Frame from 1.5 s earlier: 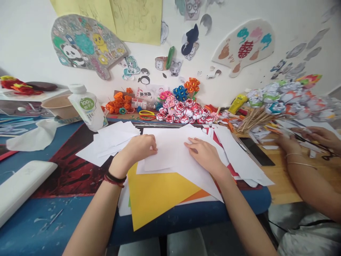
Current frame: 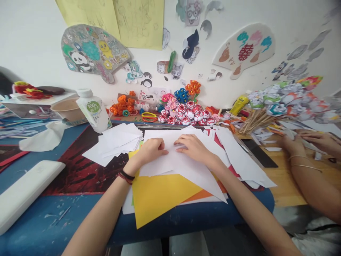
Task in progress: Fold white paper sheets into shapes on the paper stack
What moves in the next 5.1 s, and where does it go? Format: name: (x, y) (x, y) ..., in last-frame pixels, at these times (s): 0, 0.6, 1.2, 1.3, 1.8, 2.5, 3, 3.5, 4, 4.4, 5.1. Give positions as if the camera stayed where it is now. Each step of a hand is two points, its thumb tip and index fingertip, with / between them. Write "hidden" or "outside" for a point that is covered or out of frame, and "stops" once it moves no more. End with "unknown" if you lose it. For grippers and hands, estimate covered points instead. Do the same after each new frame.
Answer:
left hand: (167, 152)/(162, 150) (164, 147)/(162, 150) (160, 142)/(159, 144) (157, 141)/(156, 143) (160, 141)/(158, 143) (180, 145)/(174, 146) (179, 146)/(174, 145) (169, 147)/(162, 145) (157, 147)/(149, 144) (155, 146)/(149, 145) (147, 142)/(144, 142)
right hand: (177, 149)/(176, 147) (177, 147)/(177, 149) (183, 150)/(181, 151) (187, 149)/(186, 150) (199, 136)/(199, 138) (181, 147)/(187, 150) stops

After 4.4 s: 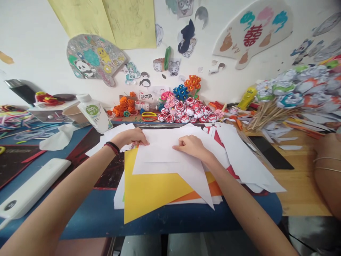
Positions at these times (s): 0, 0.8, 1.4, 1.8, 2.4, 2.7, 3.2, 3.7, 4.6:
left hand: (149, 145)/(142, 144) (141, 142)/(137, 142) (162, 148)/(159, 148) (162, 152)/(158, 151) stops
right hand: (174, 147)/(183, 148) (174, 147)/(183, 148) (166, 146)/(175, 149) (157, 147)/(168, 147) (163, 146)/(173, 145) (170, 146)/(180, 145) (182, 147)/(193, 146) (189, 147)/(200, 146) (193, 146)/(203, 145)

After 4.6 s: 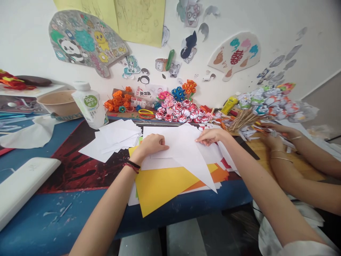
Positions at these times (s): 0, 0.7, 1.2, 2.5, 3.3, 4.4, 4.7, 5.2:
white paper sheet: (183, 149) (182, 151) (182, 151) (183, 151) (179, 151) (182, 153) (180, 146) (175, 148)
left hand: (167, 147)/(162, 147) (167, 148)/(163, 147) (166, 148)/(163, 147) (168, 144)/(162, 146) (166, 142)/(159, 141) (169, 145)/(165, 148) (160, 130)/(156, 133) (158, 134)/(151, 139)
right hand: (194, 143)/(201, 142) (170, 140)/(179, 141) (165, 143)/(173, 142) (177, 133)/(179, 138) (176, 133)/(176, 137) (199, 119)/(198, 124) (193, 133)/(191, 135) (185, 131)/(185, 137)

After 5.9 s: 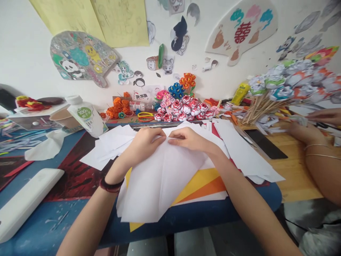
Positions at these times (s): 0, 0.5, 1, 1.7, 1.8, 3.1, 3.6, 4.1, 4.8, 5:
white paper sheet: (163, 173) (165, 179) (164, 177) (166, 180) (166, 180) (164, 178) stops
left hand: (165, 137)/(166, 141) (165, 142)/(165, 147) (164, 142)/(165, 146) (167, 144)/(168, 148) (167, 144)/(168, 148) (167, 144)/(167, 148) (168, 145)/(167, 149) (167, 145)/(168, 148) (167, 143)/(167, 146) (167, 142)/(167, 146)

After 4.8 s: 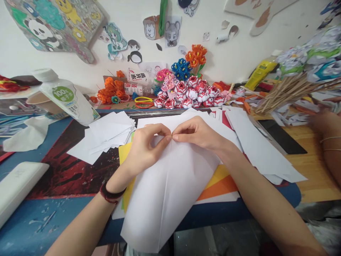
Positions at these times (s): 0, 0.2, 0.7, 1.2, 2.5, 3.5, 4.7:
white paper sheet: (168, 182) (167, 180) (170, 175) (168, 173) (176, 153) (177, 152) (177, 147)
left hand: (171, 136)/(171, 140) (171, 134)/(170, 139) (169, 132)/(170, 136) (165, 133)/(167, 135) (155, 129)/(154, 135) stops
right hand: (174, 138)/(171, 140) (175, 139)/(172, 140) (174, 138)/(173, 138) (172, 133)/(172, 136) (180, 126)/(180, 127) stops

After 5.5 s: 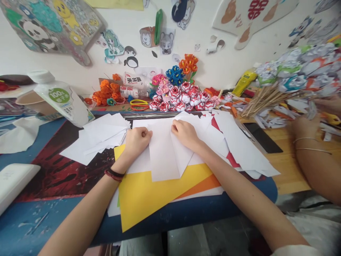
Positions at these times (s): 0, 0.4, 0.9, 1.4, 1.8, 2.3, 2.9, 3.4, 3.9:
white paper sheet: (170, 147) (171, 147) (170, 146) (172, 145) (172, 144) (173, 143) (170, 142) (171, 141) (168, 140)
left hand: (151, 132)/(147, 139) (151, 130)/(146, 140) (149, 131)/(146, 137) (155, 126)/(152, 134) (154, 133)/(150, 140) (156, 130)/(150, 141) (155, 133)/(150, 141) stops

